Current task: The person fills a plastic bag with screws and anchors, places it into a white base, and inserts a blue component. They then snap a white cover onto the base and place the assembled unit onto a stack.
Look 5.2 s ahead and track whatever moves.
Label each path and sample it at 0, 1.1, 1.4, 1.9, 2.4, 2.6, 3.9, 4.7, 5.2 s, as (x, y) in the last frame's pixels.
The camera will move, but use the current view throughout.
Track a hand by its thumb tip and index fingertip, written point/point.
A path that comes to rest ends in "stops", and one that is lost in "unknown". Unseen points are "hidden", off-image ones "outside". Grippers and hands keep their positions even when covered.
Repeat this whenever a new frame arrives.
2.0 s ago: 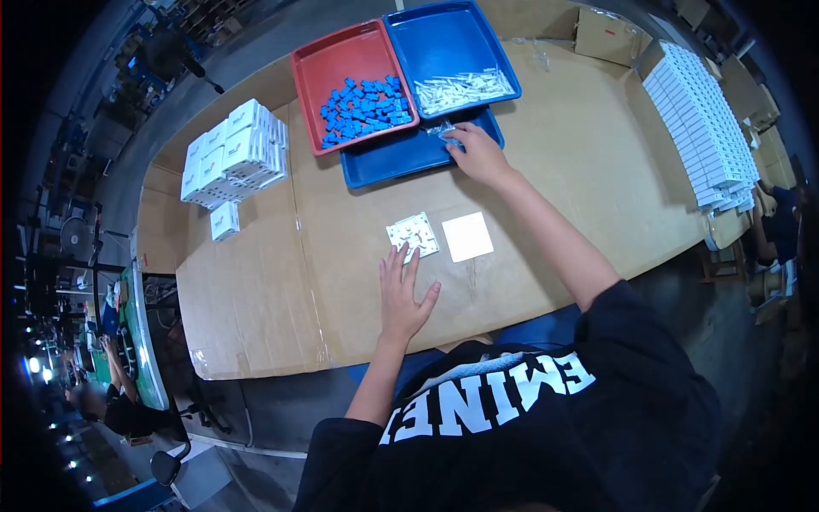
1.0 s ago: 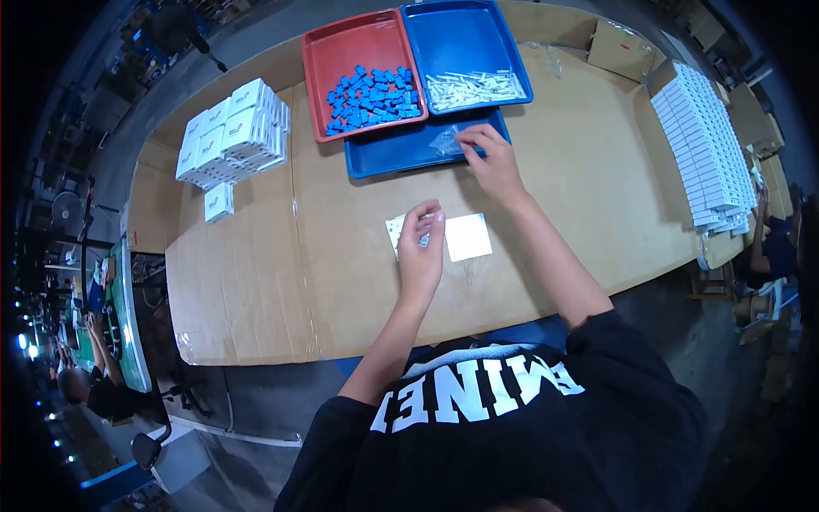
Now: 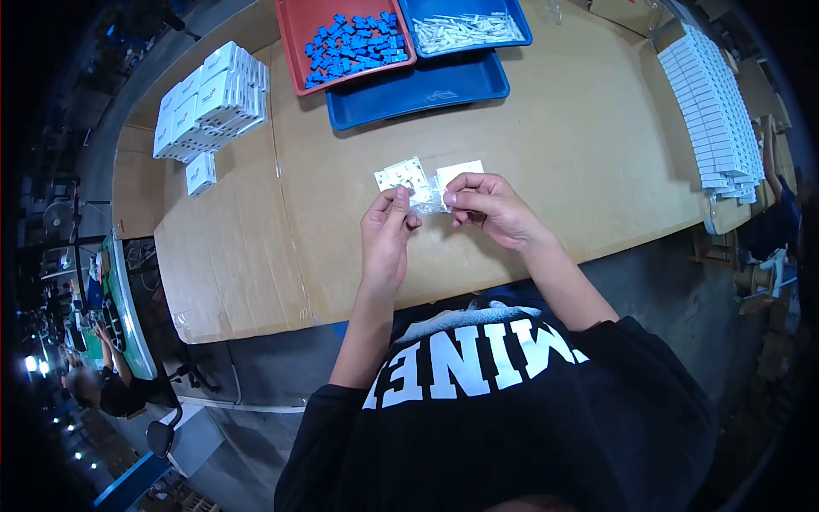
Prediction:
small clear plastic zip bag: (429, 201) (420, 193) (430, 206) (428, 205) (433, 217) (428, 225) (444, 243) (419, 235) (424, 234)
left hand: (398, 187)/(412, 195) (433, 208)/(428, 209) (409, 194)/(421, 193) (401, 200)/(401, 191) (451, 233)/(438, 201) (449, 231)/(437, 202) (435, 221)/(461, 227) (404, 212)/(433, 227) (409, 212)/(439, 227)
right hand: (451, 198)/(447, 198) (446, 191)/(438, 185) (446, 206)/(434, 195) (449, 198)/(440, 196) (447, 211)/(441, 210) (449, 212)/(443, 206) (437, 216)/(431, 236) (503, 30)/(494, 28) (493, 27)/(492, 21)

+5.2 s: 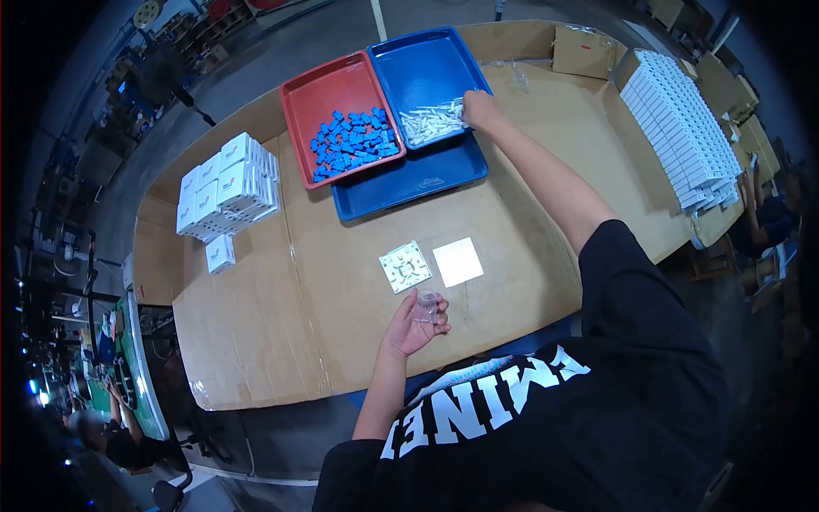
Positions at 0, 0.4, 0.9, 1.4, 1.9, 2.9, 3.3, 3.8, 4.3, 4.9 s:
small clear plastic zip bag: (426, 307) (427, 307) (428, 308) (429, 309) (433, 313) (436, 306) (436, 303) (436, 302) (435, 305) (446, 302)
small metal screw: hidden hidden (455, 97) (443, 270) (434, 309) hidden hidden hidden hidden hidden
white plastic wall anchor: hidden hidden hidden hidden hidden hidden hidden hidden (480, 96) (453, 276)
left hand: (412, 289)/(439, 299) (412, 289)/(439, 298) (413, 288)/(439, 301) (414, 291)/(442, 300) (421, 296)/(442, 299) (419, 293)/(444, 293) (422, 291)/(450, 288) (421, 289)/(448, 288) (418, 292)/(443, 288) (429, 284)/(455, 283)
right hand: (468, 111)/(467, 105) (466, 114)/(468, 110) (461, 91)/(447, 85) (445, 269)/(442, 265) (436, 300)/(434, 299) (427, 276)/(430, 282) (476, 109)/(471, 105) (468, 105)/(463, 100) (489, 101)/(479, 103) (462, 272)/(459, 267)

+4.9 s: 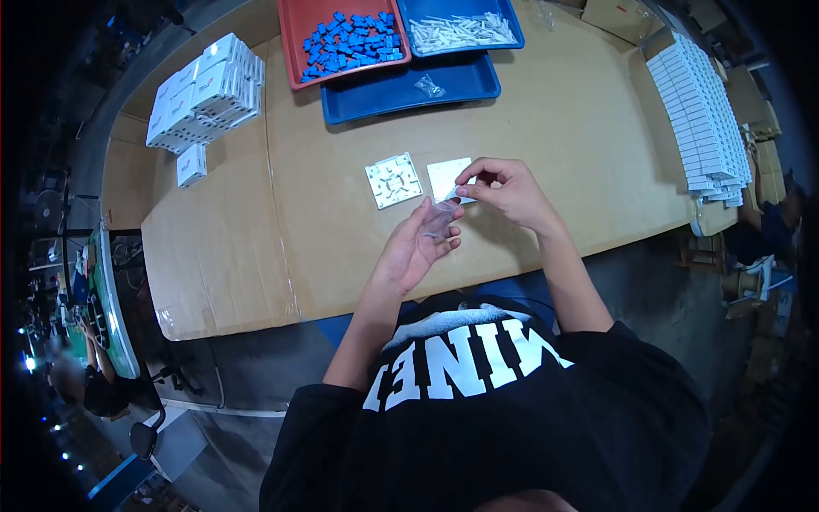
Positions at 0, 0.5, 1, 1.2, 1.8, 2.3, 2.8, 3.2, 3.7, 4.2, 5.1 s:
white plastic wall anchor: (452, 193) (441, 231) (432, 238) (431, 238) (424, 241) (426, 238) (426, 237) (426, 238) (427, 237) (428, 239) (437, 241)
small metal screw: hidden hidden hidden hidden hidden hidden hidden hidden outside (450, 172) (440, 227)
left hand: (422, 199)/(451, 202) (430, 211)/(454, 215) (422, 207)/(447, 209) (422, 209)/(446, 210) (408, 212)/(441, 215) (409, 207)/(448, 213) (411, 206)/(449, 214) (412, 208)/(449, 213) (412, 208)/(445, 210) (409, 213)/(442, 212) (424, 214)/(449, 213)
right hand: (463, 190)/(459, 185) (451, 218)/(443, 218) (429, 209)/(428, 225) (429, 206)/(424, 219) (491, 66)/(487, 66) (489, 24)/(486, 23) (482, 24)/(477, 24) (479, 30)/(476, 29) outside (446, 177)/(443, 169) (441, 215)/(435, 219)

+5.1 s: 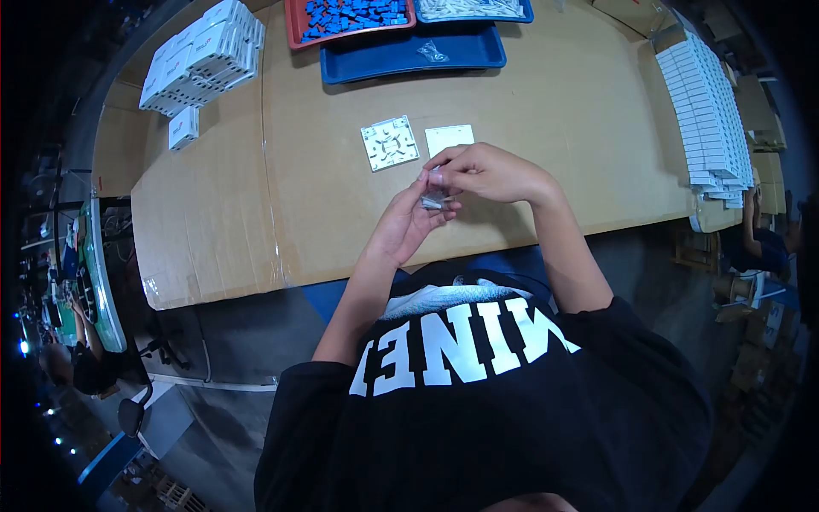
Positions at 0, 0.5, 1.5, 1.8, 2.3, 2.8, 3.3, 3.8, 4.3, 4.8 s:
white plastic wall anchor: hidden hidden hidden hidden outside outside (474, 172) (443, 174) (434, 200) (433, 199)
left hand: (420, 176)/(446, 177) (423, 172)/(447, 176) (402, 173)/(437, 176) (404, 171)/(440, 175) (409, 172)/(444, 175) (410, 174)/(443, 175) (407, 172)/(437, 167) (418, 171)/(447, 177) stops
right hand: (438, 175)/(432, 180) (423, 179)/(421, 190) (501, 16)/(497, 13) outside outside outside (481, 174)/(476, 167) (456, 171)/(455, 164) (449, 183)/(440, 189) (431, 168)/(428, 185)

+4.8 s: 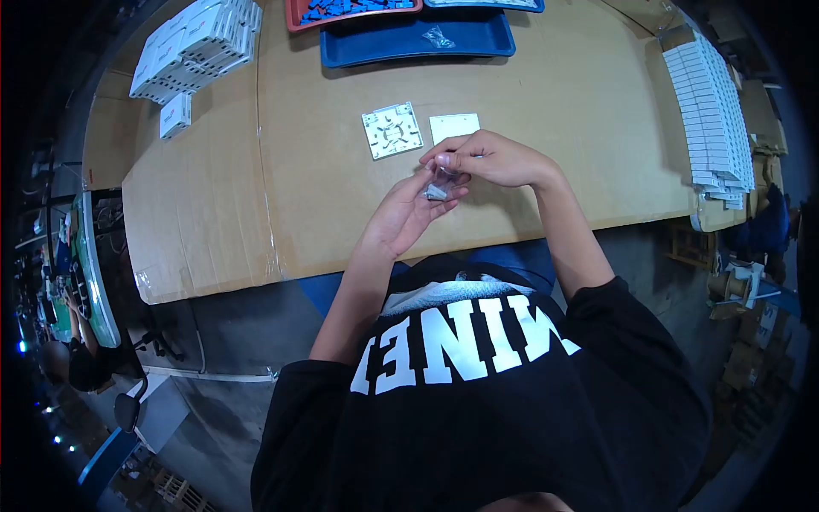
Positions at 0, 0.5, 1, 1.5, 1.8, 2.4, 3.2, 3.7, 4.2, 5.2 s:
small clear plastic zip bag: (442, 184) (439, 187) (433, 185) (442, 211) (426, 177) (432, 161) (436, 176) (437, 161) (430, 155) (425, 157)
thin white cable tie: hidden hidden hidden hidden outside (469, 126) hidden hidden hidden hidden
left hand: (427, 166)/(451, 166) (420, 167)/(446, 166) (415, 172)/(446, 168) (445, 213)/(454, 185) (397, 152)/(436, 148) (406, 139)/(447, 143) (421, 149)/(449, 157) (427, 156)/(447, 154) (409, 146)/(413, 137) (399, 148)/(403, 143)
right hand: (439, 158)/(434, 176) (436, 168)/(431, 176) (502, 5)/(502, 4) outside outside (499, 125)/(494, 119) (450, 177)/(447, 173) (448, 159)/(448, 143) (437, 149)/(434, 124) (443, 140)/(436, 136)

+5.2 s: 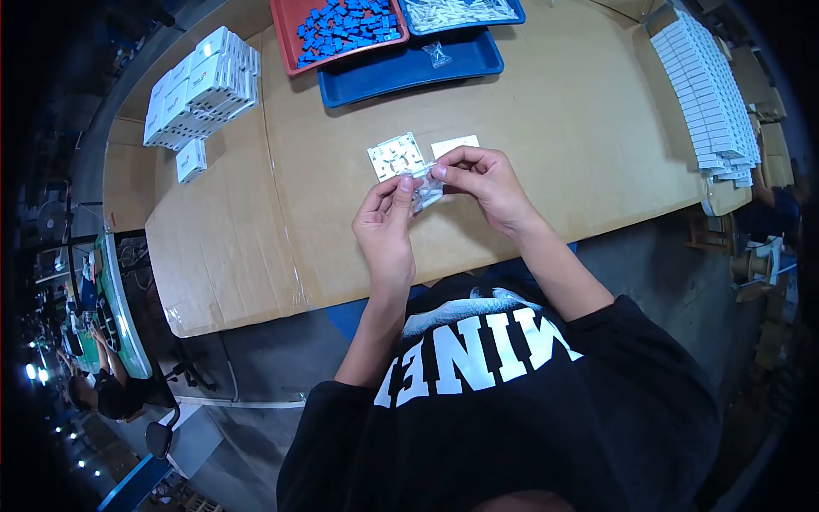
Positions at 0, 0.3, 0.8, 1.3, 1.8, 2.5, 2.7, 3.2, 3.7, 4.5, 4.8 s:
left hand: (401, 183)/(405, 176) (403, 184)/(406, 176) (402, 185)/(403, 179) (417, 189)/(414, 179) (416, 189)/(416, 181) (415, 189)/(421, 181) (412, 188)/(421, 182) (401, 187)/(411, 181) (406, 189)/(433, 192) (406, 196)/(412, 191) (414, 195)/(410, 186)
right hand: (440, 170)/(434, 167) (442, 172)/(436, 167) (436, 177)/(431, 171) (433, 181)/(428, 174) (433, 183)/(429, 177) (436, 186)/(430, 180) (438, 182)/(434, 176) (442, 182)/(440, 182) (449, 174)/(442, 171) (459, 176)/(438, 159) (439, 202)/(423, 181)

